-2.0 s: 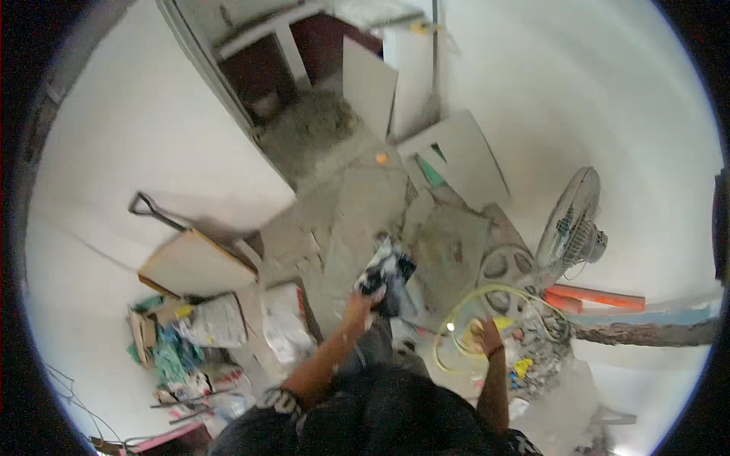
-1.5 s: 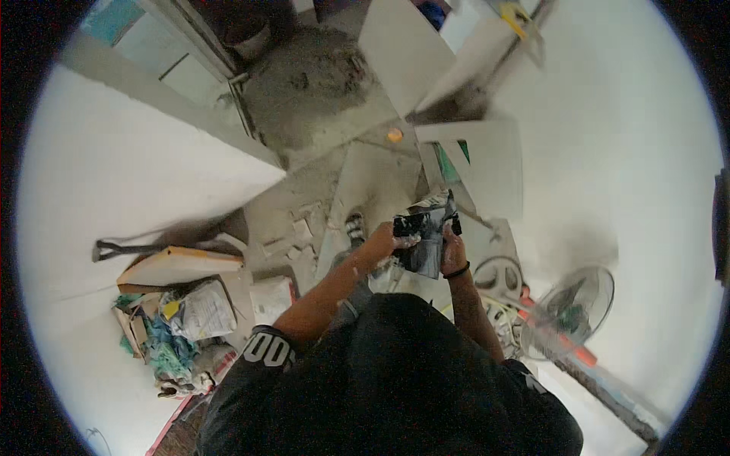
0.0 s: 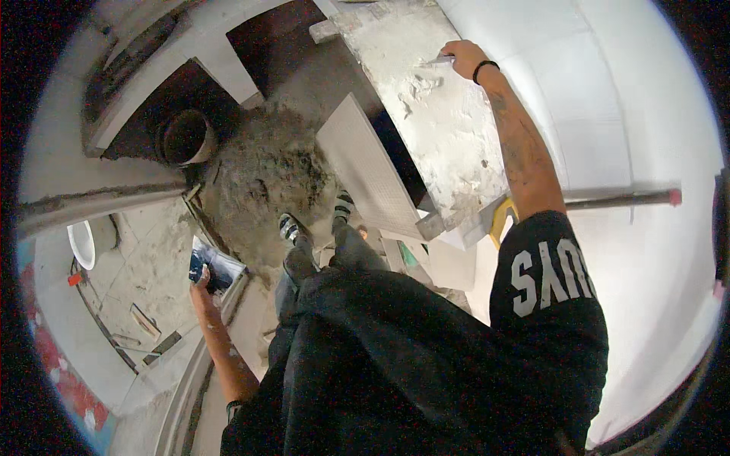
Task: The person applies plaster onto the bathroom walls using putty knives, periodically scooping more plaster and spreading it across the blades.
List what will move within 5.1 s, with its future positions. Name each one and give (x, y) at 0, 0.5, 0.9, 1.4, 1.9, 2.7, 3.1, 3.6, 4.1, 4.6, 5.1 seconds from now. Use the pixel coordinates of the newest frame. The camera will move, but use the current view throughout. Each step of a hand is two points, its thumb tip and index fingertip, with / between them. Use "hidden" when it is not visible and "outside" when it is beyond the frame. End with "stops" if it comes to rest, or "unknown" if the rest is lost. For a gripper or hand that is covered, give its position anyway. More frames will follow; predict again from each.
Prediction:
wide steel putty knife with dark grip: (214, 266) (241, 234) (256, 231) (245, 227) (232, 230) (252, 207) (289, 171) (263, 204) (305, 181) (447, 116) (354, 128)
wide steel putty knife with dark grip: (440, 60) (436, 89) (436, 88) (437, 98) (433, 102) (439, 74) (460, 81) (455, 89) (477, 97) (522, 120) (404, 157)
left hand: (203, 270)/(208, 265) (230, 241)/(233, 236) (246, 233)/(249, 231) (233, 228)/(236, 224) (223, 233)/(225, 226) (238, 209)/(239, 202) (277, 172)/(279, 164) (249, 205)/(252, 198) (297, 181)/(298, 174) (433, 106)/(439, 105) (322, 127)/(336, 115)
right hand: (458, 61)/(444, 57) (449, 81)/(438, 80) (452, 84)/(438, 80) (457, 99)/(441, 92) (454, 103)/(439, 98) (459, 81)/(445, 76) (473, 81)/(460, 78) (468, 97)/(455, 90) (488, 100)/(474, 90) (526, 140)/(525, 114) (411, 174)/(411, 141)

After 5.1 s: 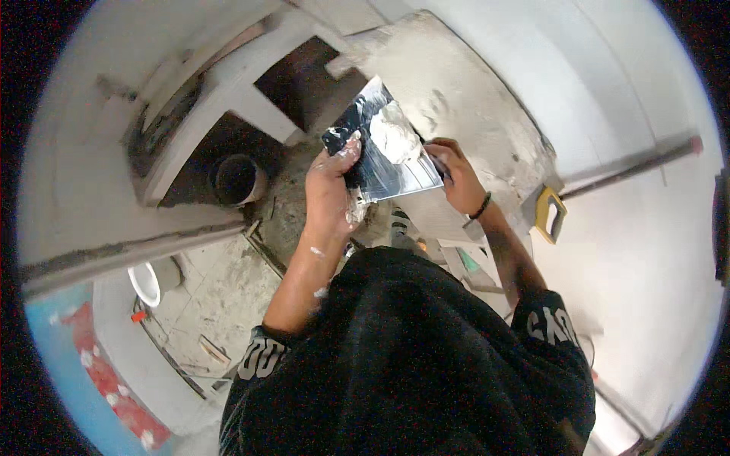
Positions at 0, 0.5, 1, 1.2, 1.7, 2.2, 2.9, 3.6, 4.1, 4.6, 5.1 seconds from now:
wide steel putty knife with dark grip: (382, 142) (278, 184) (275, 195) (283, 196) (315, 217) (340, 186) (451, 134) (283, 224) (248, 290) (205, 304) (303, 323)
wide steel putty knife with dark grip: (433, 161) (383, 154) (337, 180) (349, 208) (452, 109) (468, 124) (514, 131) (352, 153) (287, 183) (269, 250) (292, 255)
left hand: (356, 146)/(365, 135) (260, 189)/(265, 180) (263, 200)/(266, 194) (263, 201)/(266, 192) (296, 220)/(298, 213) (326, 191)/(326, 181) (436, 130)/(441, 126) (271, 241)/(277, 227) (244, 309)/(243, 294) (209, 320)/(199, 309) (308, 335)/(299, 328)
right hand: (443, 175)/(436, 146) (390, 190)/(407, 143) (346, 207)/(341, 171) (366, 214)/(342, 194) (472, 107)/(449, 103) (483, 115)/(468, 120) (520, 150)/(514, 120) (362, 166)/(349, 146) (296, 174)/(282, 184) (271, 241)/(259, 249) (301, 250)/(289, 255)

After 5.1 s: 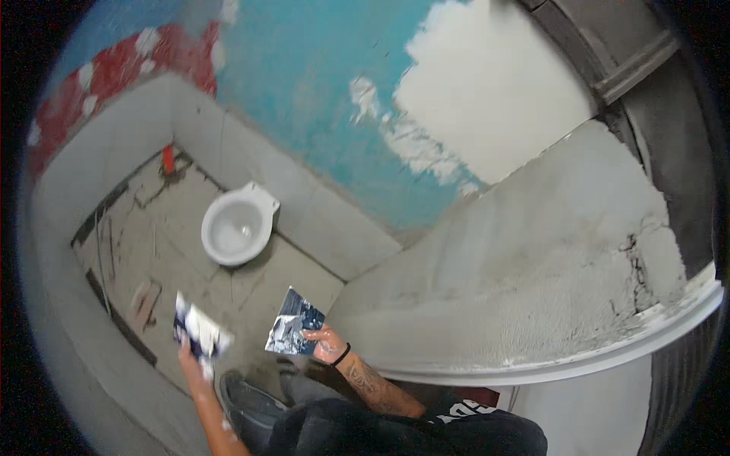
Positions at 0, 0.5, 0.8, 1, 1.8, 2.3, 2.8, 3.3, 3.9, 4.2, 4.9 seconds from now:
wide steel putty knife with dark grip: (201, 329) (195, 387) (181, 366) (182, 387) (205, 422) outside (193, 262) (233, 101) (421, 396) (262, 424) (171, 383)
wide steel putty knife with dark grip: (295, 324) (334, 372) (311, 342) (307, 367) outside outside outside (648, 200) (498, 406) outside outside
left hand: (185, 333)/(193, 323) (178, 396)/(180, 381) (158, 367)/(164, 355) (156, 385)/(163, 371) (192, 403)/(203, 408) outside (214, 206)/(214, 214) (266, 69)/(259, 74) (381, 367)/(388, 365) (241, 400)/(264, 393) (154, 369)/(166, 360)
right hand: (305, 334)/(294, 320) (344, 387)/(341, 361) (324, 368)/(324, 335) (322, 390)/(318, 360) outside outside outside/(407, 455) (646, 211)/(643, 215) (491, 433)/(495, 403) outside outside

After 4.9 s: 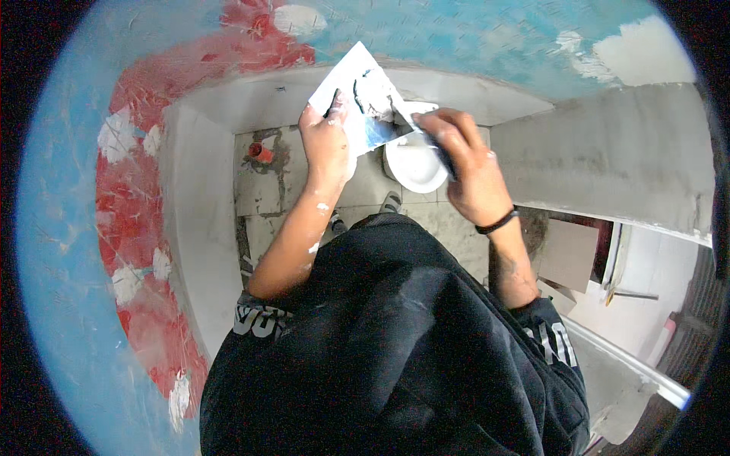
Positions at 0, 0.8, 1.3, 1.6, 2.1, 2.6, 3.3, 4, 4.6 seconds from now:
wide steel putty knife with dark grip: (362, 101) (364, 70) (301, 8) outside outside outside outside outside outside
wide steel putty knife with dark grip: (428, 137) (443, 149) (588, 78) hidden hidden hidden hidden hidden hidden
left hand: (346, 97)/(351, 89) (344, 61)/(344, 59) outside outside outside outside outside outside outside
right hand: (449, 158)/(431, 124) (459, 167)/(440, 134) (596, 87)/(602, 76) unknown

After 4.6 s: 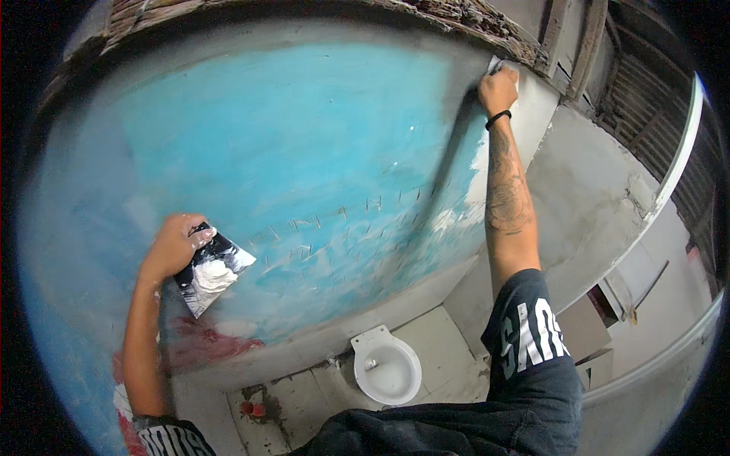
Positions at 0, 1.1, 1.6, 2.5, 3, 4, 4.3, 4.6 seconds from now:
wide steel putty knife with dark grip: (211, 268) (209, 270) (209, 272) (208, 273) (213, 272) (317, 374) (300, 364) (301, 361)
wide steel putty knife with dark grip: (495, 66) (516, 76) (493, 65) (519, 93) (451, 123) (367, 369) (377, 348) (337, 379)
left hand: (209, 234)/(201, 235) (203, 239)/(195, 244) (208, 238)/(202, 241) (199, 240)/(184, 246) (203, 234)/(198, 236) (293, 368)/(299, 361) (280, 360)/(285, 355) (288, 355)/(290, 350)
right hand: (490, 77)/(497, 73) (513, 82)/(517, 82) (495, 74)/(502, 72) (520, 94)/(524, 88) (458, 129)/(464, 106) (378, 376)/(350, 367) (392, 359)/(370, 346) (359, 384)/(331, 377)

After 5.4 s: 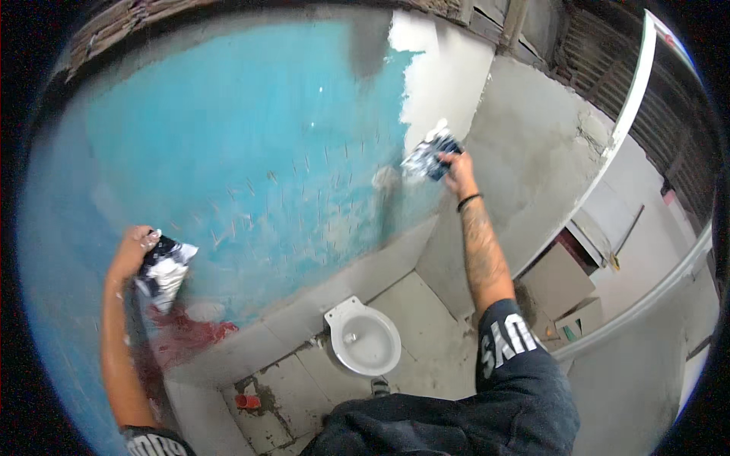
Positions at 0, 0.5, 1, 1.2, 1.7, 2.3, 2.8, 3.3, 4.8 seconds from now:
wide steel putty knife with dark grip: (164, 269) (131, 251) (139, 251) (143, 247) (136, 254) (140, 251) (134, 257) (133, 257) (245, 313)
wide steel putty knife with dark grip: (431, 154) (453, 80) (415, 61) (387, 64) (461, 81) (410, 58) (462, 88) (425, 68) (343, 283)
left hand: (156, 238)/(152, 243) (128, 217)/(114, 226) (131, 216)/(122, 224) (135, 213)/(126, 222) (125, 219)/(117, 229) (133, 215)/(120, 227) (121, 224)/(112, 233) (122, 225)/(112, 234) (218, 303)/(219, 290)
right hand: (437, 156)/(439, 141) (455, 81)/(453, 69) (409, 72)/(418, 63) (382, 77)/(391, 62) (460, 74)/(464, 66) (405, 66)/(413, 55) (463, 84)/(467, 70) (419, 78)/(426, 70) (360, 290)/(344, 273)

